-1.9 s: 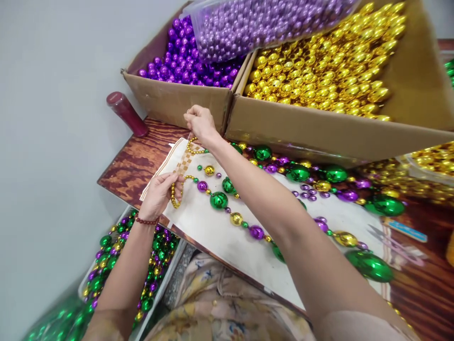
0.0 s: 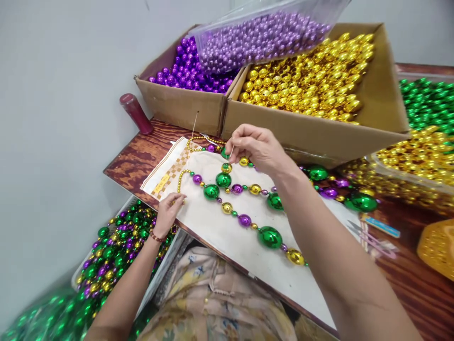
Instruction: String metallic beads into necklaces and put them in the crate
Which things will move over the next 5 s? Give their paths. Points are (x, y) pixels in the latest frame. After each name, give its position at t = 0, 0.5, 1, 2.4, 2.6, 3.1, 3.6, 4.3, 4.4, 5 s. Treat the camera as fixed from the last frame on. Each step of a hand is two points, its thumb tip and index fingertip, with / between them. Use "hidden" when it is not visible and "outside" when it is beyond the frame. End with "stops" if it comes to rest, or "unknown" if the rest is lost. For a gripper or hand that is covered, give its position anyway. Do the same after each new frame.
green, purple and gold bead necklace: (241, 213) (275, 240) (324, 266) (265, 218) (277, 224) (282, 227) (279, 227) stops
small pink scissors: (376, 244) (376, 244) (376, 244) (376, 244) (375, 243) (372, 241) (292, 175) (256, 167) (254, 167) (297, 167)
long beading needle: (232, 152) (401, 101) hidden (204, 117) (204, 117) (204, 117) (204, 117) (204, 117) (204, 117) hidden
left hand: (185, 197)/(187, 198) (182, 205)/(186, 205) (230, 67)/(250, 83) (263, 184)/(259, 186) (262, 187)/(256, 189) (257, 190)/(253, 193) (257, 193)/(254, 198) (256, 193)/(254, 199) stops
right hand: (231, 142)/(235, 144) (434, 89)/(452, 92) unknown

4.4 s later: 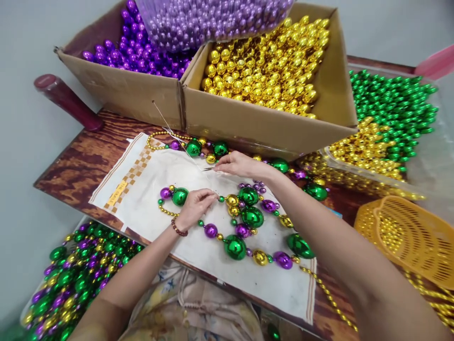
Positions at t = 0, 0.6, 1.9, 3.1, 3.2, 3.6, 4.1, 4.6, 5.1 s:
green, purple and gold bead necklace: (239, 225) (241, 227) (244, 230) (239, 229) (240, 230) (241, 230) (238, 229) (232, 226) (249, 237)
small pink scissors: (216, 168) (255, 165) (333, 234) stops
left hand: (219, 196)/(219, 201) (217, 198)/(217, 201) (225, 185)/(221, 193) (226, 185)/(222, 192) (229, 185)/(223, 192) (233, 194)/(229, 195) (234, 185)/(234, 186) (222, 170)/(217, 174) (235, 161)/(234, 170)
right hand: (214, 168)/(215, 173) (250, 166)/(246, 166) (238, 184)/(236, 189) (239, 184)/(234, 186) (240, 189)/(233, 192) (235, 187)/(228, 188) (229, 187)/(227, 190) (239, 197)/(240, 207) (271, 191)/(254, 195)

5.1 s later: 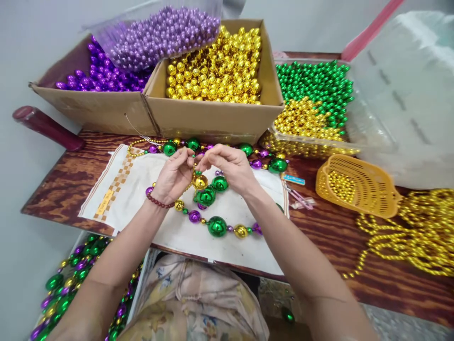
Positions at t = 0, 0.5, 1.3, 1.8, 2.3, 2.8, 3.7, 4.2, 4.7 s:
green, purple and gold bead necklace: (209, 201) (242, 191) hidden hidden hidden hidden hidden hidden hidden

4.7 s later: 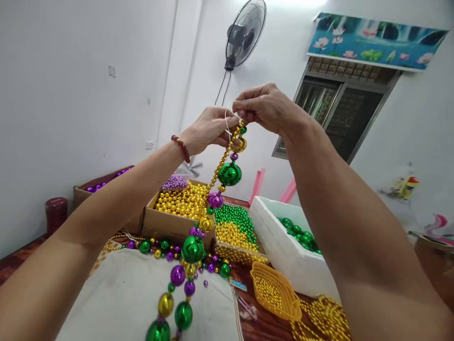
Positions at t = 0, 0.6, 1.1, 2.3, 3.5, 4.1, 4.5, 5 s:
green, purple and gold bead necklace: (204, 224) (206, 228) (185, 273) (175, 309) (178, 313) (179, 314) (179, 319) (180, 314)
left hand: (249, 121)/(238, 123) (238, 137)/(230, 131) (216, 187)/(213, 186) (185, 241)/(183, 242) (190, 254)/(188, 253) (193, 263)/(187, 261) (183, 267)/(179, 271) (178, 265)/(177, 267)
right hand: (231, 107)/(235, 110) (215, 117)/(222, 119) (204, 173)/(205, 178) (195, 233)/(196, 237) (194, 258)/(191, 264) (184, 269)/(179, 272) (187, 269)/(182, 275) (182, 261)/(173, 272)

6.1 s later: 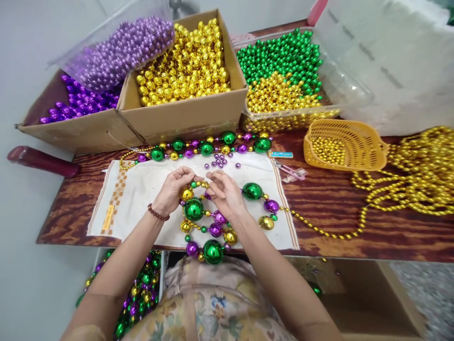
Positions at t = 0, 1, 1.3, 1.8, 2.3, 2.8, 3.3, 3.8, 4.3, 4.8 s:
left hand: (196, 173)/(191, 175) (218, 178)/(210, 177) (217, 180)/(210, 178) (217, 181)/(208, 178) (212, 175)/(206, 176) (211, 171)/(206, 174) (211, 173)/(207, 175) (213, 171)/(208, 174) stops
right hand: (213, 174)/(216, 176) (213, 172)/(211, 176) (222, 179)/(223, 187) (221, 179)/(219, 184) (211, 178)/(208, 177) (220, 171)/(219, 171) (209, 175)/(206, 175) stops

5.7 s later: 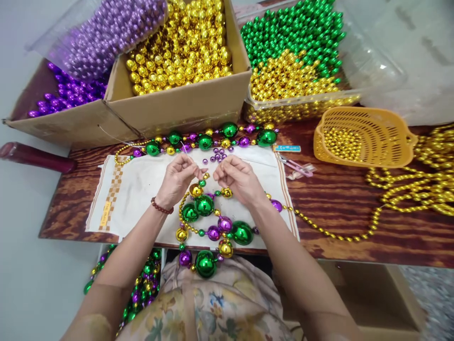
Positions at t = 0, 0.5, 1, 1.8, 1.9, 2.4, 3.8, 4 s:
left hand: (200, 165)/(191, 167) (204, 168)/(202, 165) (202, 169)/(198, 172) (201, 172)/(195, 174) (200, 170)/(195, 174) (197, 169)/(192, 172) (203, 164)/(197, 165) (209, 162)/(201, 164)
right hand: (222, 163)/(225, 171) (207, 155)/(210, 162) (202, 163)/(196, 164) (202, 171)/(198, 173) (201, 171)/(198, 173) (221, 161)/(218, 162) (264, 155)/(264, 157) (298, 170)/(297, 168)

